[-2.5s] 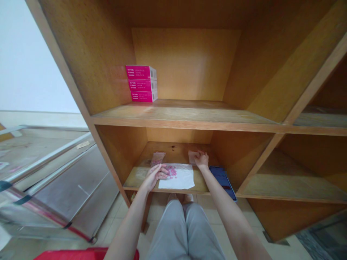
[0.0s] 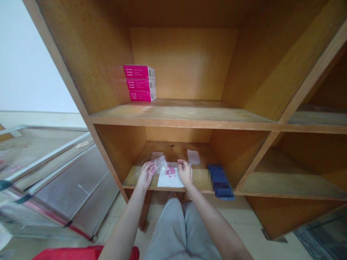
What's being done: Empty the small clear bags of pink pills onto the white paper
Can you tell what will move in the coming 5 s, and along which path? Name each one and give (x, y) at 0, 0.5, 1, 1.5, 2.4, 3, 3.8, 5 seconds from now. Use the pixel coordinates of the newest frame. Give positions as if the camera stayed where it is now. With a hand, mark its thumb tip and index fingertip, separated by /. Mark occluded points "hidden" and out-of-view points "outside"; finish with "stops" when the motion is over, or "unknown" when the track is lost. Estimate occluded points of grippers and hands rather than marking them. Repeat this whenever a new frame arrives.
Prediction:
left hand: (152, 164)/(151, 163) (152, 164)/(151, 163) (156, 170)/(155, 165) (158, 166)/(158, 165) (158, 168)/(157, 169) (157, 168)/(157, 170) (153, 165)/(152, 161) (157, 166)/(156, 162)
right hand: (181, 165)/(178, 162) (168, 164)/(166, 164) (166, 163)/(164, 164) (161, 165)/(158, 167) (158, 166)/(156, 164) (161, 164)/(159, 158) (163, 162)/(161, 162) unknown

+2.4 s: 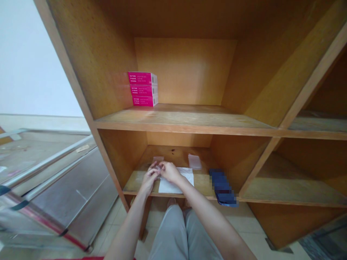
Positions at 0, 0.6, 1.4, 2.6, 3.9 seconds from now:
left hand: (160, 172)/(158, 173) (158, 172)/(158, 175) (154, 169)/(153, 165) (158, 171)/(157, 166) (163, 171)/(162, 164)

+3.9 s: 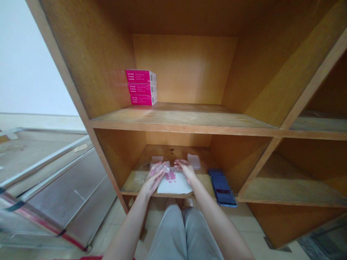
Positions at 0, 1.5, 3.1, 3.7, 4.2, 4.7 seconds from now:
small clear plastic pill bag: (161, 169) (163, 170) (167, 171) stops
left hand: (162, 171)/(160, 164) (164, 173)/(163, 164) (168, 174)/(167, 167) (173, 174)/(173, 167) (173, 173)/(173, 167) (171, 172)/(171, 165)

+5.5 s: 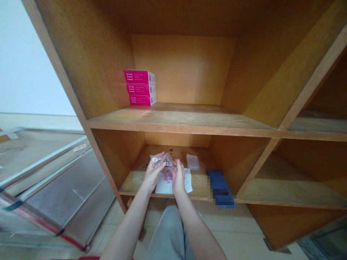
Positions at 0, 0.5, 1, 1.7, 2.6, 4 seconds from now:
small clear plastic pill bag: (163, 160) (170, 160) (170, 163) (171, 164) (169, 175) (169, 175)
left hand: (165, 164)/(162, 155) (166, 169)/(162, 158) (161, 166)/(162, 162) (158, 165)/(158, 164) (164, 164)/(165, 162) (168, 165)/(168, 168)
right hand: (178, 162)/(175, 160) (177, 162)/(177, 161) (180, 161)/(178, 159) (181, 160)/(180, 159) (175, 164)/(173, 164) (170, 166)/(169, 166)

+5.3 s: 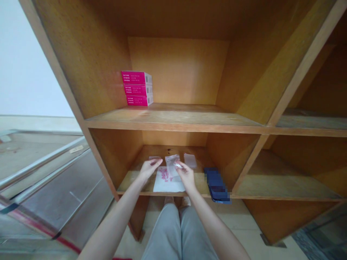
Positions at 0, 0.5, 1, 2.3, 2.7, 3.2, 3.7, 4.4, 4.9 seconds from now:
small clear plastic pill bag: (173, 165) (189, 158) stops
small clear plastic pill bag: (154, 159) (154, 159) (154, 159) (153, 161) (151, 152) (162, 160) (162, 164) (159, 166) (156, 165)
left hand: (162, 162)/(162, 161) (146, 169)/(144, 163) (146, 169)/(145, 163) (153, 159)/(153, 159) (146, 154)/(144, 152) (153, 162)/(154, 158) (155, 165)/(153, 166) (154, 165)/(151, 164) (158, 171)/(158, 165)
right hand: (178, 167)/(177, 162) (189, 155)/(191, 152) (190, 159)/(193, 154) (186, 167)/(185, 158) (186, 167)/(184, 159) (179, 162)/(177, 158) (173, 162)/(172, 163) (171, 164)/(170, 165) (168, 165)/(166, 165)

